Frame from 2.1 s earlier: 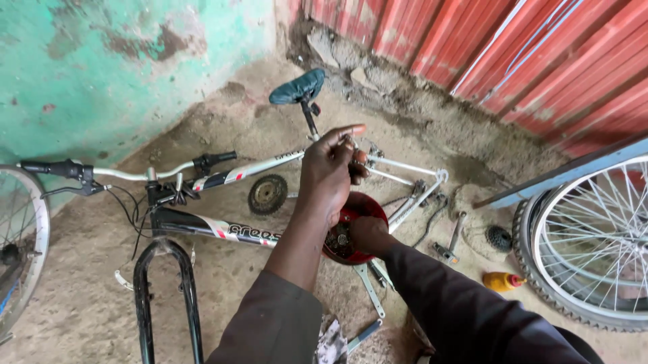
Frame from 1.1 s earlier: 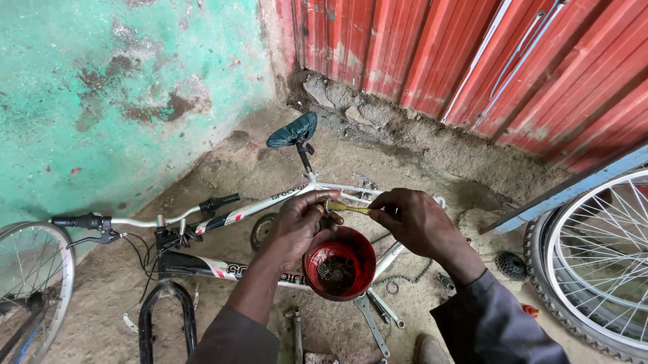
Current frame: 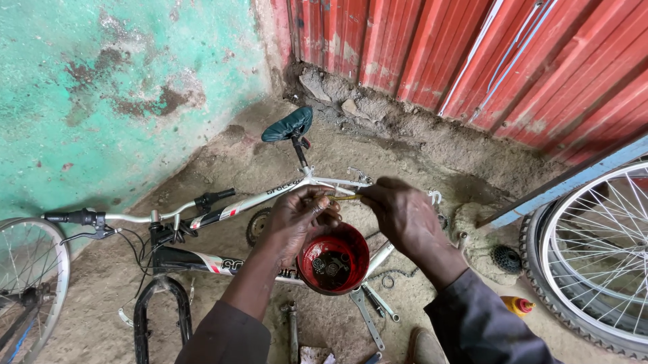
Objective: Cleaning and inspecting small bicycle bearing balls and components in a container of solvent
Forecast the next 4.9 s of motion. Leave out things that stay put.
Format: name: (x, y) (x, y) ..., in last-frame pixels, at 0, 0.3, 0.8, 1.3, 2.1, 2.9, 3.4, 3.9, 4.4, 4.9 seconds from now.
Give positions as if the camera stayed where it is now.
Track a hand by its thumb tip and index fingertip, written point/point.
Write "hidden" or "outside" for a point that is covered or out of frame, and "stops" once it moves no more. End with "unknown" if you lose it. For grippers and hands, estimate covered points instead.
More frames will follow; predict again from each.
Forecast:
yellow toothbrush: (354, 197) (352, 198) (348, 199) (340, 203) (339, 202) (344, 195) (347, 196) (346, 198) (342, 202) (347, 196)
small metal bearing cone nut: (328, 201) (325, 198) (320, 192) (321, 194) (315, 187) (318, 192) (327, 200) (324, 193) (326, 194) (323, 200)
left hand: (327, 201)/(335, 194) (328, 202)/(335, 193) (321, 196)/(329, 193) (325, 198)/(329, 191) (318, 189)/(323, 183) (320, 191)/(324, 191) (327, 206)/(330, 194) (327, 196)/(331, 184) (326, 199)/(331, 185) (320, 199)/(327, 194)
right hand: (364, 196)/(359, 198) (361, 198)/(356, 205) (350, 199)/(358, 216) (348, 211)/(342, 206) (343, 213)/(339, 207) (352, 199)/(349, 191) (356, 196)/(355, 194) (349, 202)/(346, 196) (351, 202)/(345, 202) (355, 199)/(349, 193)

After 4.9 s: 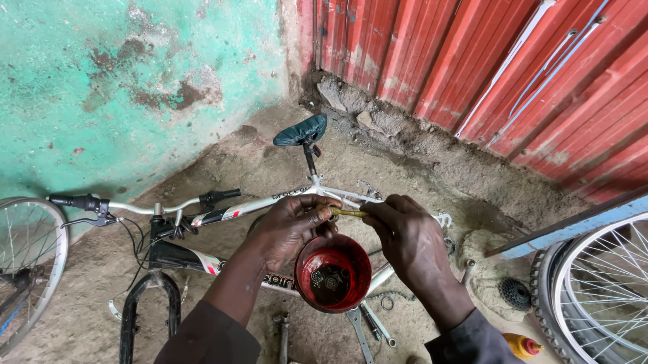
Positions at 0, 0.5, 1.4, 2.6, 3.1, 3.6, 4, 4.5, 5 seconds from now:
yellow toothbrush: (358, 213) (355, 216) (346, 225) (348, 217) (345, 213) (349, 216) (341, 219) (341, 219) (350, 217)
small metal bearing cone nut: (332, 214) (332, 213) (329, 212) (322, 209) (321, 207) (324, 211) (322, 203) (324, 205) (325, 215)
left hand: (330, 213)/(337, 208) (330, 212)/(338, 205) (334, 207)/(338, 199) (322, 201)/(330, 200) (319, 202)/(326, 206) (322, 206)/(331, 204) (322, 202)/(328, 195) (322, 200)/(329, 195) (323, 204)/(332, 199)
right hand: (366, 217)/(360, 209) (359, 220)/(354, 220) (355, 235)/(350, 245) (356, 221)/(357, 231) (354, 218)/(357, 220) (353, 218)/(359, 221) (349, 228)/(354, 229) (349, 228)/(354, 230) (356, 223)/(361, 219)

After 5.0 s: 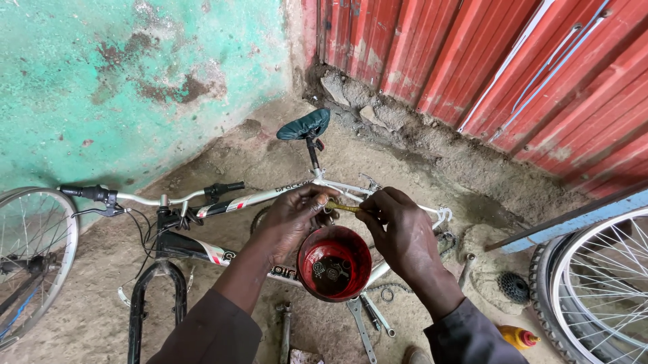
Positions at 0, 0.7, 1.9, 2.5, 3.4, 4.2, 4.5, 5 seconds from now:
left hand: (326, 195)/(334, 191) (336, 211)/(345, 210) (332, 210)/(335, 206) (332, 211)/(332, 190) (331, 214)/(339, 208) (331, 204)/(342, 214) (327, 193)/(337, 185) (335, 211)/(337, 195)
right hand: (358, 214)/(362, 209) (369, 205)/(370, 204) (363, 213)/(366, 210) (360, 212)/(361, 206) (364, 208)/(365, 212) (370, 202)/(369, 200) (361, 205)/(362, 197) (360, 211)/(362, 210)

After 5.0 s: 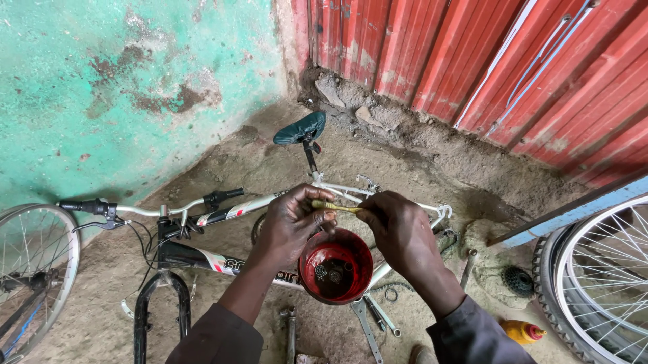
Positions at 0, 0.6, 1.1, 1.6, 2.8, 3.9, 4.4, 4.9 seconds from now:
left hand: (331, 213)/(332, 198) (327, 209)/(331, 192) (325, 203)/(333, 191) (332, 220)/(336, 197) (338, 222)/(339, 209) (332, 218)/(332, 201) (327, 211)/(326, 193) (326, 204)/(337, 212)
right hand: (355, 212)/(358, 211) (354, 213)/(355, 216) (356, 211)/(359, 204) (365, 212)/(365, 208) (363, 213)/(365, 213) (359, 224)/(357, 238) (352, 223)/(351, 228) (359, 213)/(361, 209)

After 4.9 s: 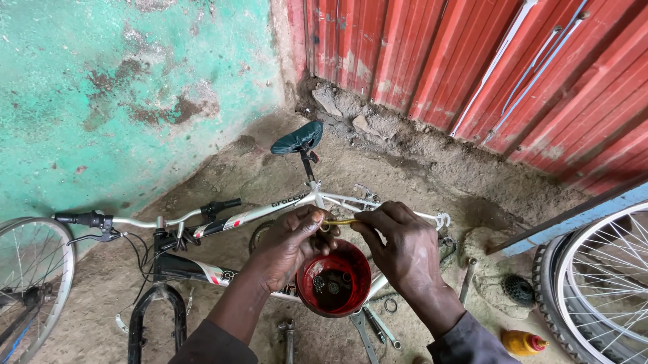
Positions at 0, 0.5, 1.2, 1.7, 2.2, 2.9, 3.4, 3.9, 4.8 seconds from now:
left hand: (322, 215)/(333, 223) (331, 232)/(329, 205) (329, 224)/(335, 226) (323, 227)/(328, 206) (325, 227)/(333, 220) (326, 226)/(320, 216) (328, 229)/(326, 207) (330, 230)/(336, 215) (320, 224)/(329, 226)

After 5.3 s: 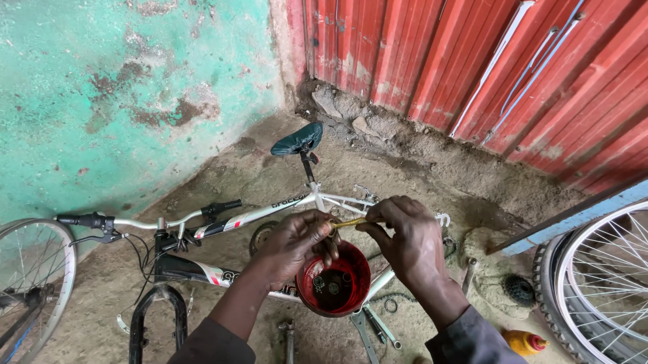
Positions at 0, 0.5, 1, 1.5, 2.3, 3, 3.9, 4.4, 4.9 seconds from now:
yellow toothbrush: (358, 220) (350, 218) (346, 221) (348, 218) (339, 228) (338, 228) (349, 222) (344, 222) (356, 217)
left hand: (328, 228)/(338, 228) (327, 225)/(330, 207) (332, 229)/(332, 207) (327, 225)/(332, 208) (323, 228)/(326, 209) (328, 228)/(329, 207) (324, 225)/(329, 212) (329, 229)/(329, 207) (328, 225)/(333, 221)
right hand: (359, 225)/(370, 219) (357, 224)/(368, 218) (353, 228)/(364, 228) (356, 225)/(367, 225) (350, 234)/(359, 239) (351, 235)/(358, 242) (351, 227)/(362, 221) (354, 230)/(363, 228) (357, 221)/(369, 216)

